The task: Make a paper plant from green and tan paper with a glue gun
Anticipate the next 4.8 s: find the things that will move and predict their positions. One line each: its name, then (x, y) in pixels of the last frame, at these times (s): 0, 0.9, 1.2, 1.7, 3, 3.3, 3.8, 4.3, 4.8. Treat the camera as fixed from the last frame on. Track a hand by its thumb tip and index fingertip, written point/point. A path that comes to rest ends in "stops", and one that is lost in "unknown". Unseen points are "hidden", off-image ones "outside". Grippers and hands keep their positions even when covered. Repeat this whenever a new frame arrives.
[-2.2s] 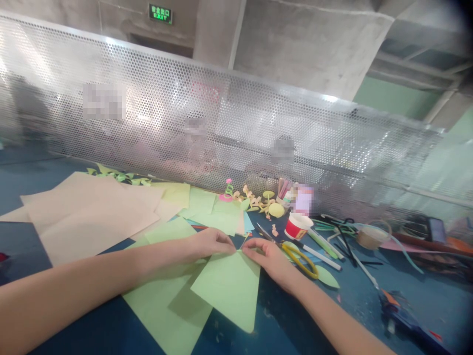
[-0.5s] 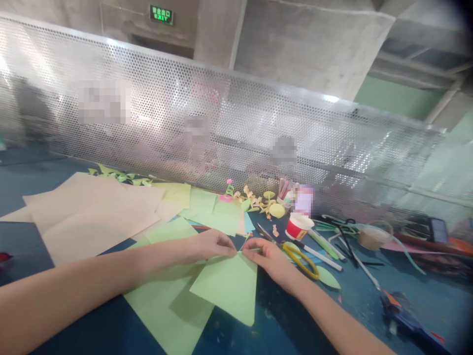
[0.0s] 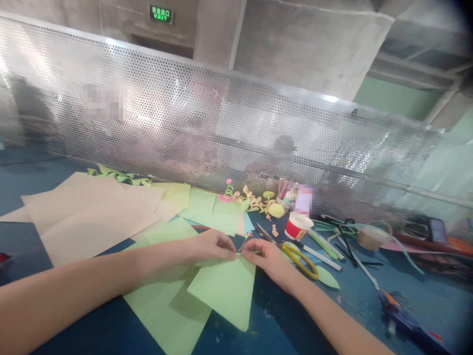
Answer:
light green paper sheet / stem: (227, 288) (228, 293) (226, 294) (225, 299) (235, 291) stops
left hand: (238, 257)/(237, 258) (237, 260)/(235, 262) (237, 263)/(235, 266) (236, 268)/(236, 266) (238, 264)/(240, 262) (238, 266)/(240, 260) (239, 268)/(241, 263) (238, 272)/(239, 266) (236, 278)/(237, 273)
right hand: (243, 253)/(242, 254) (243, 257)/(243, 259) (242, 262)/(241, 261) (241, 264)/(242, 269) (251, 262)/(253, 267) (254, 260)/(256, 263) (254, 258)/(256, 265) (253, 261)/(253, 266) (254, 264)/(250, 269)

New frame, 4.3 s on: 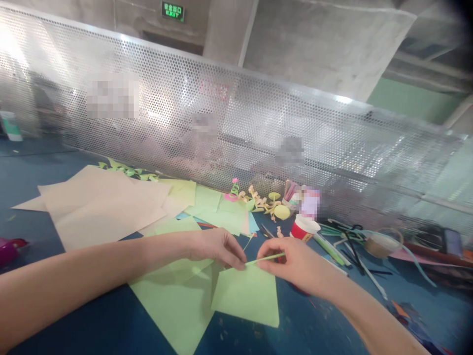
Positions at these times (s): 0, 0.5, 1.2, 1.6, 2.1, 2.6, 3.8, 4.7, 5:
light green paper sheet / stem: (248, 291) (244, 291) (242, 294) (242, 291) (240, 291) (238, 290) (238, 281) (240, 278) (245, 274)
left hand: (246, 271)/(246, 266) (244, 277)/(244, 272) (244, 285)/(241, 276) (242, 281)/(242, 278) (238, 289)/(238, 281) (238, 285)/(240, 283) (235, 290)/(236, 284) (237, 286)/(238, 285) (240, 279)/(245, 284)
right hand: (261, 261)/(260, 266) (262, 264)/(257, 269) (256, 269)/(253, 276) (255, 270)/(254, 274) (253, 273)/(251, 277) (249, 275)/(248, 278) (247, 274)/(245, 279) (249, 276)/(248, 278) (254, 264)/(251, 268)

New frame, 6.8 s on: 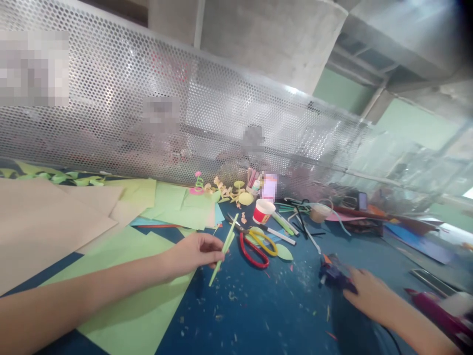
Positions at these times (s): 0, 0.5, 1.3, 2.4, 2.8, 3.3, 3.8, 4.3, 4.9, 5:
light green paper sheet / stem: (224, 249) (217, 236) (216, 237) (216, 237) (217, 235) (213, 236) (216, 238) (203, 234) (208, 234) (210, 234)
blue hot glue gun: (341, 277) (349, 260) (260, 242) (256, 248) (255, 252) (296, 243) (308, 255) (320, 266) stops
left hand: (226, 256)/(227, 259) (219, 244)/(221, 245) (218, 245)/(224, 230) (218, 245)/(224, 230) (217, 242)/(225, 229) (215, 241)/(219, 222) (217, 246)/(216, 231) (204, 243)/(199, 234) (204, 244)/(200, 246) (205, 245)/(202, 248)
right hand: (344, 282)/(338, 268) (340, 266)/(338, 266) (252, 252)/(247, 244) (249, 259)/(243, 250) (248, 266)/(242, 252) (287, 257)/(283, 252) (286, 251)/(287, 246) (214, 230)/(201, 227) (213, 229)/(202, 230) (212, 231)/(204, 232)

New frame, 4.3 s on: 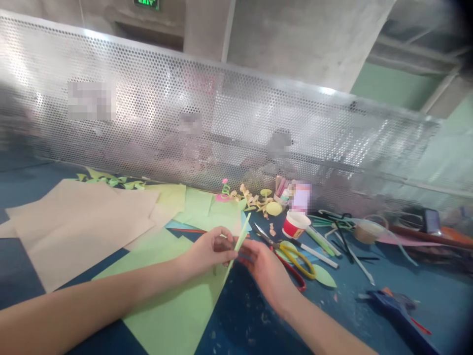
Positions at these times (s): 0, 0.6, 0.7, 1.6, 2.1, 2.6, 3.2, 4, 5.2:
light green paper sheet / stem: (238, 246) (242, 245) (245, 246) (247, 241) (248, 243) (249, 234) (251, 237) (251, 244) (247, 253)
left hand: (239, 255)/(232, 244) (239, 256)/(234, 257) (240, 258)/(236, 260) (242, 249)/(241, 258) (241, 254)/(237, 261) (237, 241)/(237, 249) (241, 247)/(238, 247) (245, 256)/(238, 255) (247, 266)/(248, 264)
right hand: (250, 242)/(235, 237) (248, 242)/(236, 240) (248, 243)/(237, 242) (259, 232)/(253, 235) (258, 233)/(258, 235) (268, 226)/(261, 227) (265, 227)/(263, 230) (262, 232)/(258, 233) (303, 254)/(316, 264)

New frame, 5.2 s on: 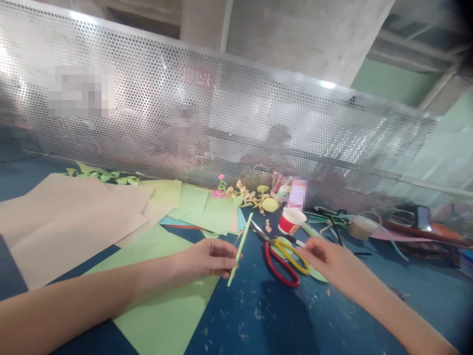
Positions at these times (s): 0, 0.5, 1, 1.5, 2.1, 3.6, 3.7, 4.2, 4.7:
light green paper sheet / stem: (240, 249) (238, 243) (226, 225) (215, 215) (221, 219) (218, 216) stops
blue hot glue gun: (395, 298) (375, 273) (360, 255) (246, 234) (247, 239) (248, 242) stops
left hand: (239, 263)/(241, 261) (241, 259)/(240, 257) (232, 240)/(228, 238) (215, 226)/(215, 220) (220, 233)/(221, 224) (220, 229)/(219, 223) stops

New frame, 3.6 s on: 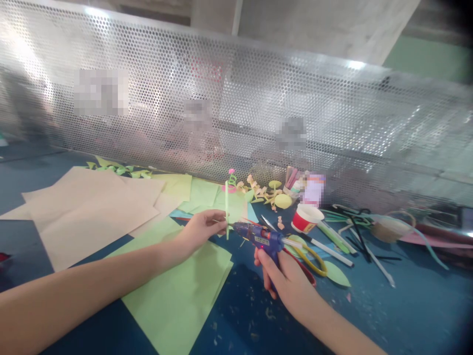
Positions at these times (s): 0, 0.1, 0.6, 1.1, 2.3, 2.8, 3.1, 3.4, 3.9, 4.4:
blue hot glue gun: (262, 239) (261, 239) (259, 240) (263, 239) (314, 251) (410, 287) (419, 297) (421, 306) stops
left hand: (230, 223)/(229, 218) (229, 223)/(228, 216) (227, 221)/(227, 216) (229, 223)/(230, 218) (230, 215)/(229, 210) (232, 218)/(231, 213) (233, 218)/(231, 213) (232, 218)/(231, 214) (231, 222)/(229, 222) (234, 231)/(234, 226)
right hand: (260, 250)/(258, 265) (259, 252)/(258, 266) (258, 254)/(259, 268) (261, 251)/(260, 266) (300, 260)/(297, 250) (410, 299)/(392, 279) (427, 312)/(407, 290) (437, 270)/(420, 259) (253, 226)/(244, 226) (243, 240)/(239, 236)

